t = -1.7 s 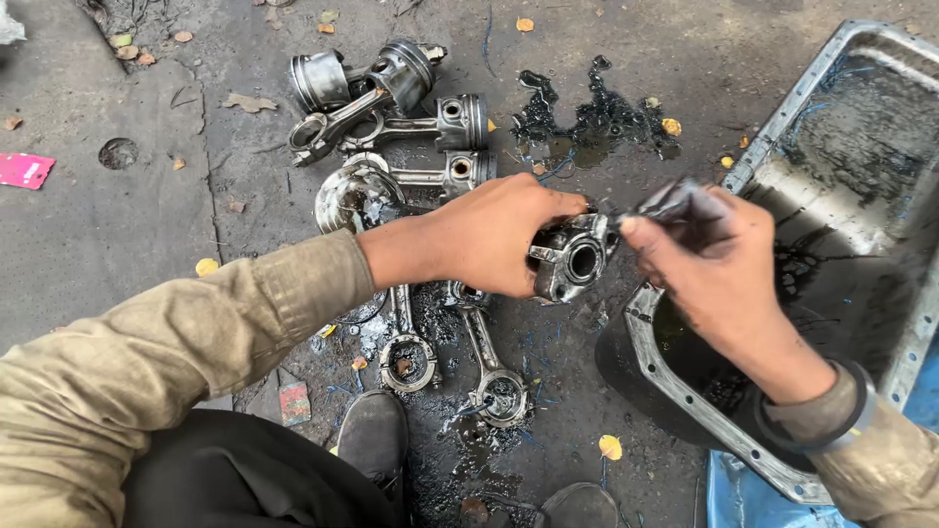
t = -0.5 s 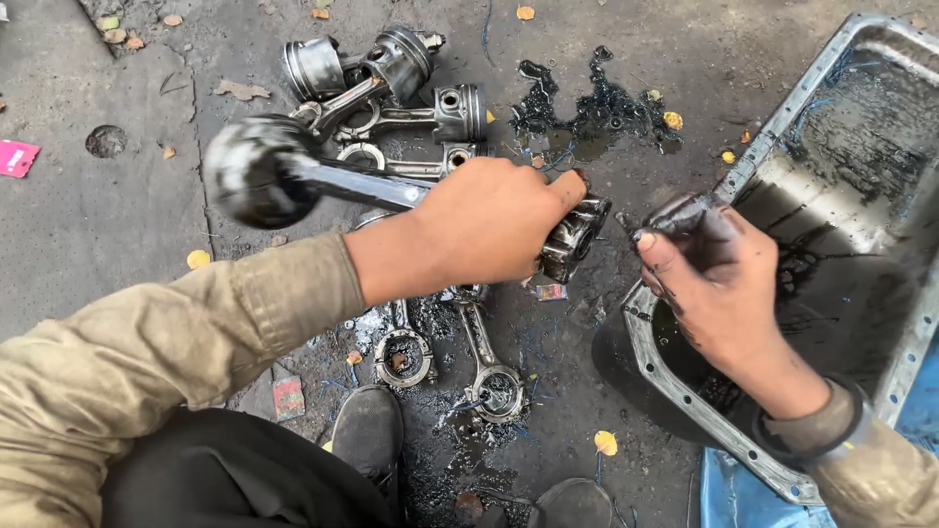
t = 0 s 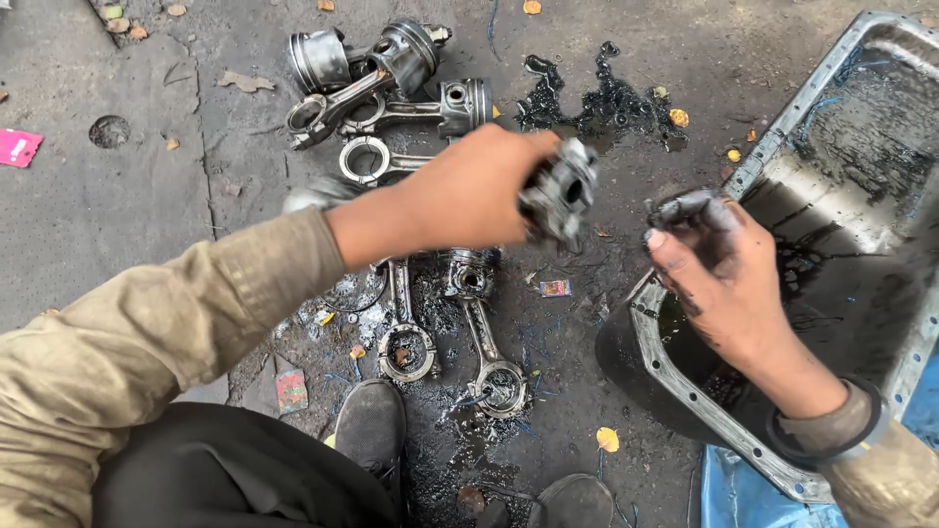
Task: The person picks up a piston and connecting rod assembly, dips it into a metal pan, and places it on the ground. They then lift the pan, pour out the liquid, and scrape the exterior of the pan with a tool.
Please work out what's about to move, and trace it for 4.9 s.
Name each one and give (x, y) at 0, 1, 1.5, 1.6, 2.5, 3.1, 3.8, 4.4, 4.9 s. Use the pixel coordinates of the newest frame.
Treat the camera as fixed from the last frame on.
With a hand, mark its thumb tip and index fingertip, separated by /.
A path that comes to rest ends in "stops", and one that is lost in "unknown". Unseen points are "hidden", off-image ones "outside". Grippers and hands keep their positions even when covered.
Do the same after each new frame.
oil pump with pickup tube and round strainer: (462, 198) (422, 201) (397, 191) (394, 188) (485, 251) (417, 169) (396, 200) (379, 223) (379, 223)
metal engine oil pan: (825, 252) (825, 252) (825, 252) (825, 252) (825, 252) (825, 252) (825, 252) outside outside
small dark-handled scraping tool: (678, 210) (672, 261) (652, 278) (623, 296) (623, 405) (685, 488) outside outside outside
left hand: (549, 234)/(555, 171) (573, 256)/(589, 233) (557, 255)/(565, 221) (564, 233)/(566, 213) (530, 245)/(543, 203) (439, 176)/(442, 130) (549, 266)/(530, 228) (664, 320)/(648, 302) (639, 340)/(641, 318)
right hand: (653, 241)/(666, 226) (669, 258)/(668, 252) (632, 286)/(636, 255) (612, 314)/(611, 279) (604, 405)/(601, 387) (670, 480)/(660, 471) outside (873, 468)/(872, 507) (780, 513)/outside

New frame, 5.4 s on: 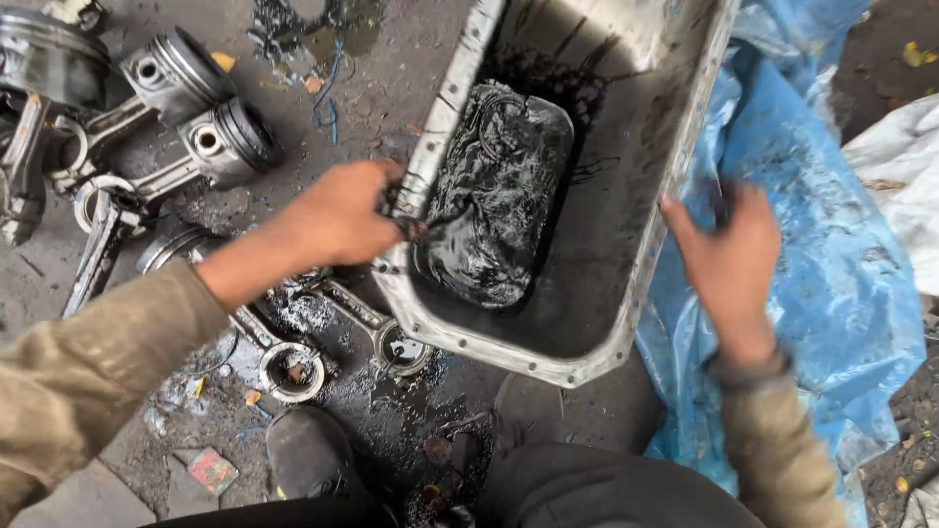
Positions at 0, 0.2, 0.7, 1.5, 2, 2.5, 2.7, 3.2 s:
metal engine oil pan: (565, 139) (592, 127) (690, 50) outside outside outside outside (752, 65)
small dark-handled scraping tool: (722, 202) (703, 162) (694, 177) (709, 178) hidden hidden hidden hidden
left hand: (403, 234)/(404, 184) (407, 223)/(403, 197) (517, 123)/(518, 122) (523, 179)/(527, 169) (532, 179)/(530, 165) (536, 122)/(535, 112) (551, 98)/(552, 94) (575, 28)/(596, 19)
right hand: (665, 205)/(713, 193) (662, 166)/(707, 141) (658, 166)/(697, 152) (672, 171)/(700, 149) (673, 176)/(700, 157) (671, 173)/(699, 154) (673, 172)/(697, 155) (674, 173)/(697, 162)

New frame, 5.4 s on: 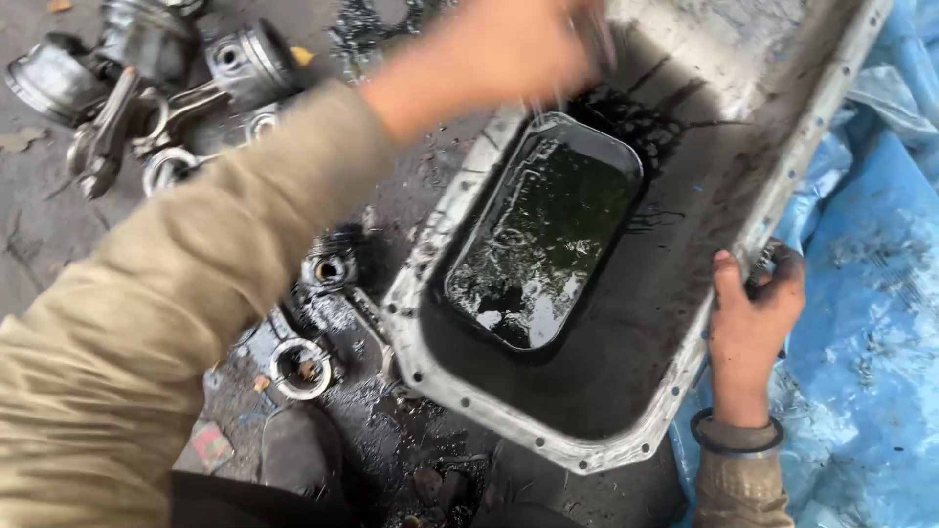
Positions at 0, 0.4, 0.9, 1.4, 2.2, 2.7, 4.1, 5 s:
metal engine oil pan: (631, 183) (611, 189) (619, 198) (620, 203) (620, 205) (613, 206) (621, 198) (676, 171)
bunch of thin piston rings: (580, 51) hidden hidden hidden hidden hidden hidden outside
left hand: (540, 62)/(544, 49) (556, 150)/(553, 145) (538, 144)/(541, 132) (550, 166)/(549, 145) (566, 261)/(568, 246) (538, 243)/(545, 239) (633, 165)/(620, 147) (634, 112)/(625, 115)
right hand: (725, 254)/(757, 242) (717, 263)/(756, 248) (727, 271)/(763, 254) (727, 271)/(769, 255) (725, 272)/(766, 254) (724, 274)/(762, 257) (730, 269)/(768, 251) (735, 264)/(762, 255)

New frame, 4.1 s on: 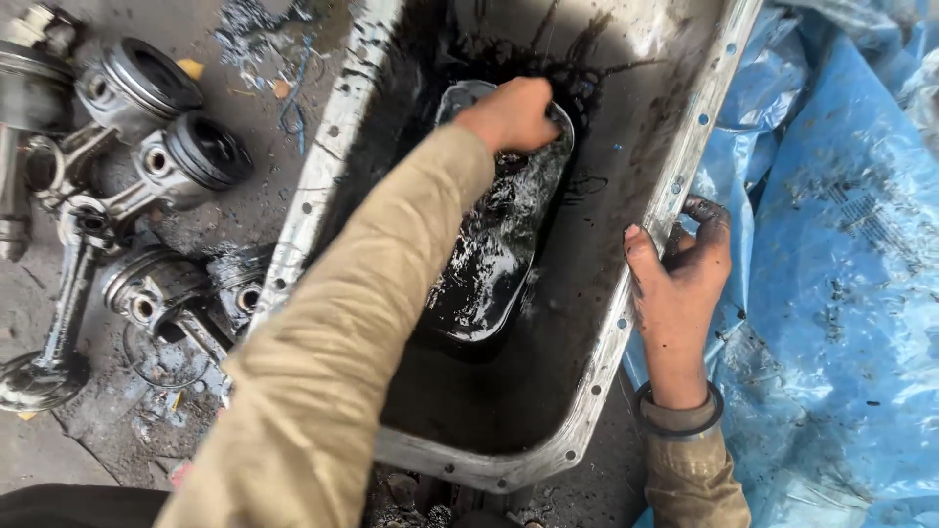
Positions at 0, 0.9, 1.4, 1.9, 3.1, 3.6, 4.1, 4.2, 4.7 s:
metal engine oil pan: (514, 176) (565, 135) (571, 131) (570, 130) (565, 152) (584, 104) (571, 191) (561, 216) (501, 197)
small dark-handled scraping tool: hidden (683, 230) (687, 230) (690, 230) hidden (699, 220) hidden hidden hidden
handful of oily bolts: hidden (398, 154) (441, 150) (477, 135) hidden (290, 137) (53, 275) (63, 277) (53, 316)
left hand: (549, 132)/(535, 116) (490, 85)/(493, 88) (485, 110)/(503, 79) (542, 59)/(538, 50) (567, 189)/(565, 181) (404, 52)/(414, 74) (69, 235)/(63, 205) (76, 255)/(65, 236) (58, 295)/(52, 287)
right hand: (635, 229)/(673, 203) (640, 223)/(670, 207) (644, 224)/(670, 207) (650, 222)/(663, 211) (659, 222)/(682, 210) (662, 210)/(681, 200) (598, 195)/(609, 195) (559, 193)/(570, 192) (487, 194)/(500, 191)

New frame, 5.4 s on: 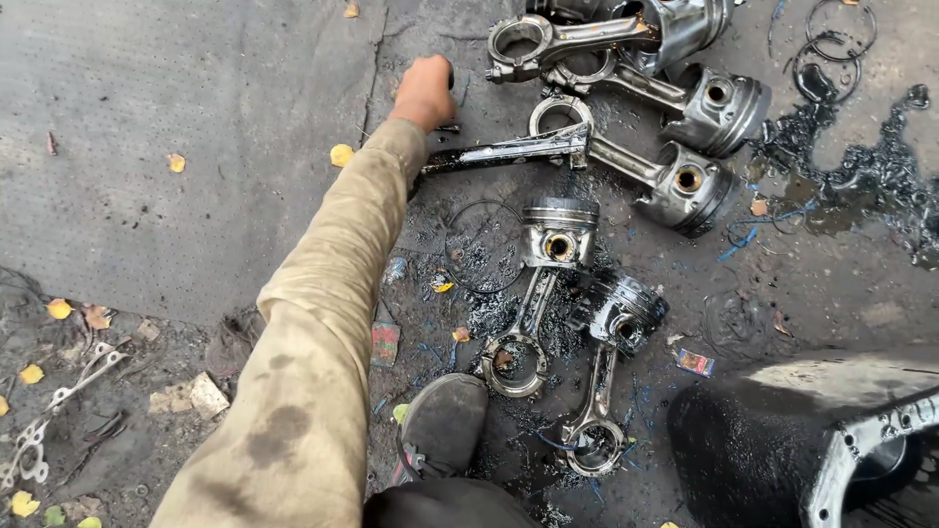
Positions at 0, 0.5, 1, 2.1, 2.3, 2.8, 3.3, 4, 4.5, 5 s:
metal engine oil pan: (829, 455) (824, 452) (890, 503) outside outside outside outside outside outside outside
handful of oily bolts: (446, 117) (435, 121) hidden (468, 140) stops
left hand: (445, 99)/(446, 85) (442, 98)/(435, 76) (556, 91)/(559, 61) outside/(851, 521) (870, 527)/(899, 479) (846, 423)/(860, 383) (863, 411)/(864, 366) (876, 402)/(878, 368) (919, 391)/(901, 347) (871, 355)/(860, 326)
right hand: (837, 467)/(839, 471) (854, 463)/(854, 466) outside outside outside outside outside outside (930, 518)/outside (899, 492)/(899, 511)

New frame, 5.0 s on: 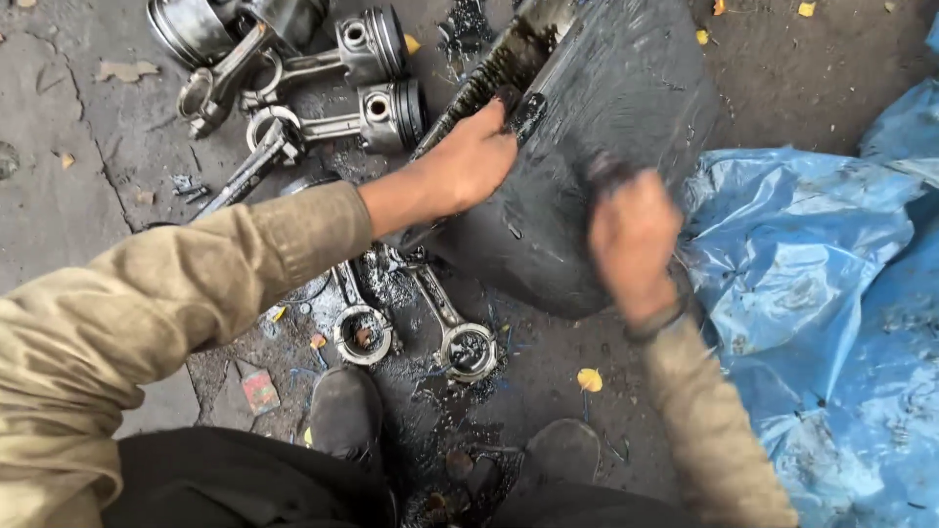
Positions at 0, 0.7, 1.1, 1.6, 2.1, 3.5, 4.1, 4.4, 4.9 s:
small dark-handled scraping tool: (605, 173) (601, 109) (590, 110) (653, 85) (708, 130) (663, 102) (643, 111) (674, 111) (655, 115)
left hand: (504, 142)/(502, 126) (480, 140)/(497, 127) (494, 140)/(501, 133) (494, 143)/(504, 134) (502, 138)/(512, 121) (493, 143)/(502, 117) (489, 147)/(494, 136) (486, 152)/(492, 137) (502, 141)/(497, 123)
right hand: (590, 220)/(594, 232) (588, 146)/(593, 150) (608, 124)/(616, 130) (651, 108)/(656, 109) (702, 132)/(703, 132) (664, 118)/(675, 136) (664, 115)/(679, 141) (662, 126)/(676, 145) (659, 125)/(677, 149)

